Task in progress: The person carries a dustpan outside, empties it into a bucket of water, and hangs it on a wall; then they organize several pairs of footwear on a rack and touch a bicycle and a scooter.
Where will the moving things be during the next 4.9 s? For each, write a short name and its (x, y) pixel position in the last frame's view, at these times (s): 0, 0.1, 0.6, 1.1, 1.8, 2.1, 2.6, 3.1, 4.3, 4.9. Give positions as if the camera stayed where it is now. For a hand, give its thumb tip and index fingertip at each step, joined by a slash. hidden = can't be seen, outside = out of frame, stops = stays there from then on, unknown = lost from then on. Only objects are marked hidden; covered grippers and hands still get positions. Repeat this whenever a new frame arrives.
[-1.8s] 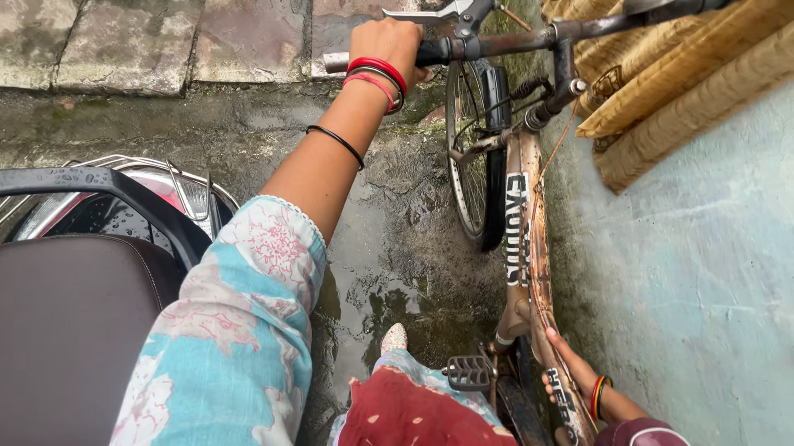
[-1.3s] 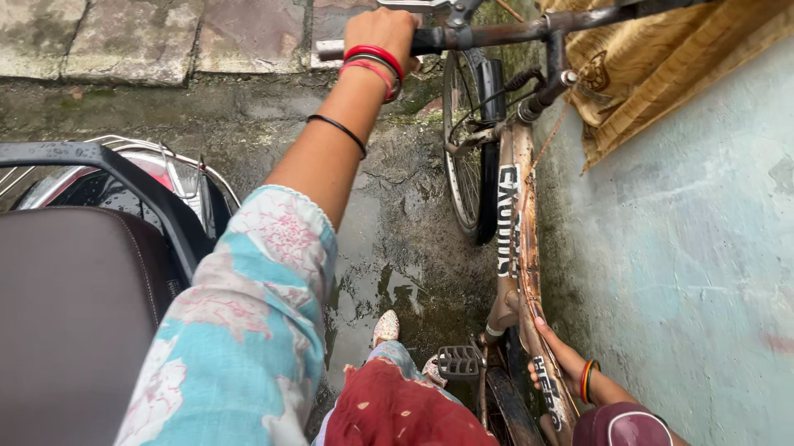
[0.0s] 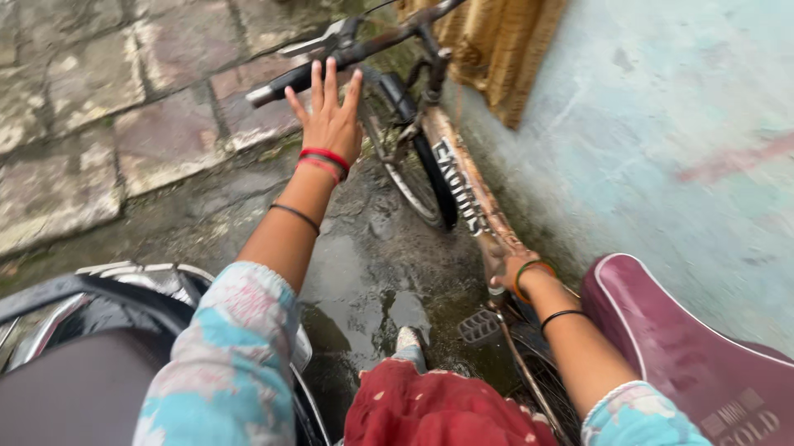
left hand: (352, 119)/(358, 72) (377, 130)/(389, 90) (442, 189)/(472, 151) (470, 239)/(498, 214) (461, 224)/(474, 198) (401, 214)/(421, 199) (367, 273)/(394, 271) (286, 382)/(306, 402) outside (307, 415)/(323, 435)
right hand: (492, 282)/(502, 257) (494, 288)/(504, 267) (497, 274)/(512, 260) (482, 272)/(507, 271) (506, 262)/(526, 265) (493, 227)/(510, 237) (411, 400)/(419, 418) outside outside (273, 402)/(280, 435)

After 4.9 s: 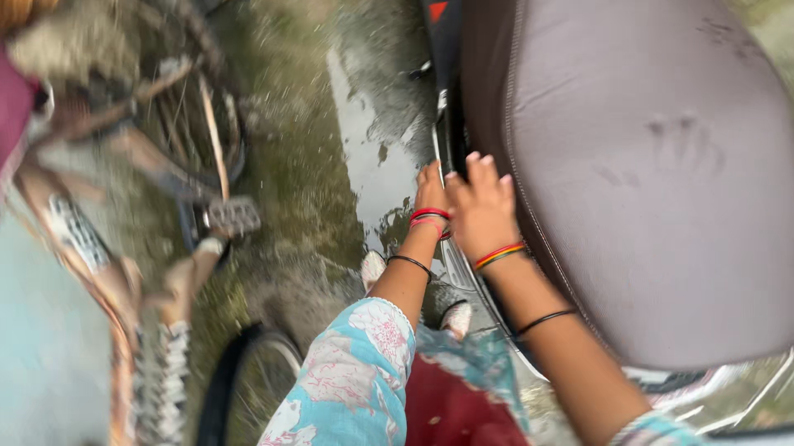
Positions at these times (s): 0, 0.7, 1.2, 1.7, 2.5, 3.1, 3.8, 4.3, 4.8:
left hand: (447, 182)/(435, 159) (455, 238)/(436, 237) (453, 238)/(447, 246) (450, 231)/(461, 244) (453, 84)/(455, 72) outside outside outside outside
right hand: (463, 210)/(461, 175) (471, 227)/(463, 200) (473, 225)/(461, 198) (469, 226)/(458, 196) (596, 146)/(623, 105) (612, 143)/(662, 94) (620, 140)/(665, 97) (628, 119)/(677, 96) (632, 114)/(683, 89)

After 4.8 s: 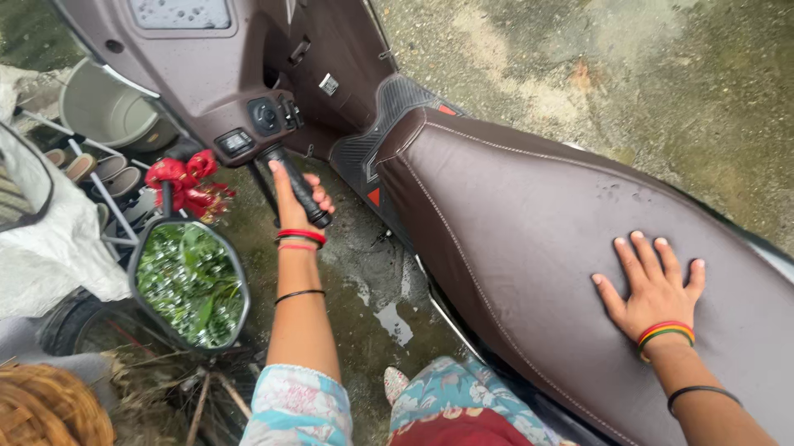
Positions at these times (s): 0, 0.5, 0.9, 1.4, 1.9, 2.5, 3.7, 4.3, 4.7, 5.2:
left hand: (266, 165)/(311, 181) (263, 159)/(306, 182) (290, 141)/(326, 174) (237, 114)/(261, 175) (246, 80)/(259, 135) (276, 98)/(274, 162) (388, 136)/(354, 200) (479, 200)/(433, 156) (565, 270)/(511, 239) (630, 327)/(567, 306)
right hand: (597, 280)/(620, 240) (598, 279)/(619, 240) (625, 276)/(645, 239) (672, 285)/(694, 263) (727, 325)/(742, 301) (766, 331)/(770, 300) unknown

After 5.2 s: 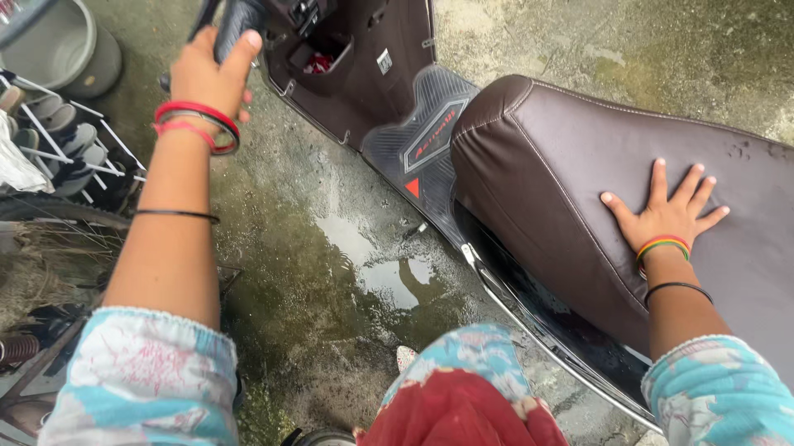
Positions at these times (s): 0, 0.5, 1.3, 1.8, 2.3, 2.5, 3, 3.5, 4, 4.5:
left hand: (254, 31)/(237, 40) (292, 75)/(263, 68) (287, 130)/(270, 130) (333, 187)/(323, 195) (314, 244)/(313, 251) (324, 252)/(321, 255) (357, 241)/(358, 246) (363, 240)/(349, 241) (362, 243)/(349, 242) (360, 239)/(345, 235)
right hand: (602, 196)/(662, 161) (619, 212)/(680, 177) (615, 238)/(676, 202) (600, 253)/(660, 216) (564, 285)/(623, 249) (560, 294)/(618, 257) (562, 290)/(619, 254) (562, 292)/(619, 257) (573, 312)/(613, 274) (573, 312)/(613, 271)

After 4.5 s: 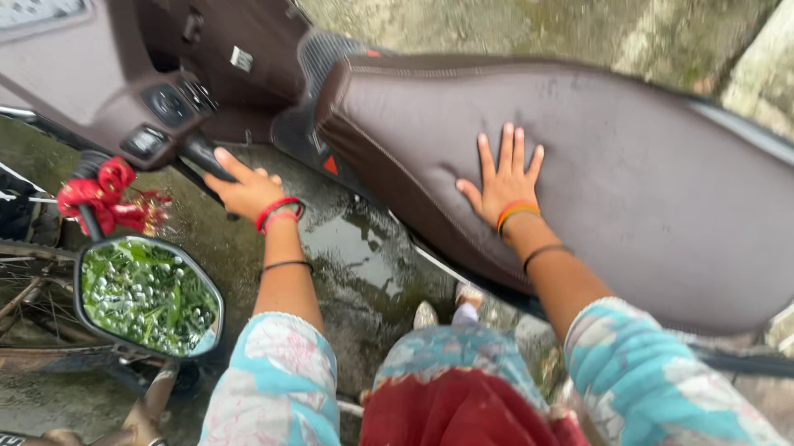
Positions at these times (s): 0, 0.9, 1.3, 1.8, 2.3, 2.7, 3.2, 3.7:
left hand: (216, 149)/(213, 159) (595, 212)/(583, 166) outside outside outside outside outside outside
right hand: (458, 185)/(484, 136) (621, 238)/(637, 198) outside outside outside outside outside outside

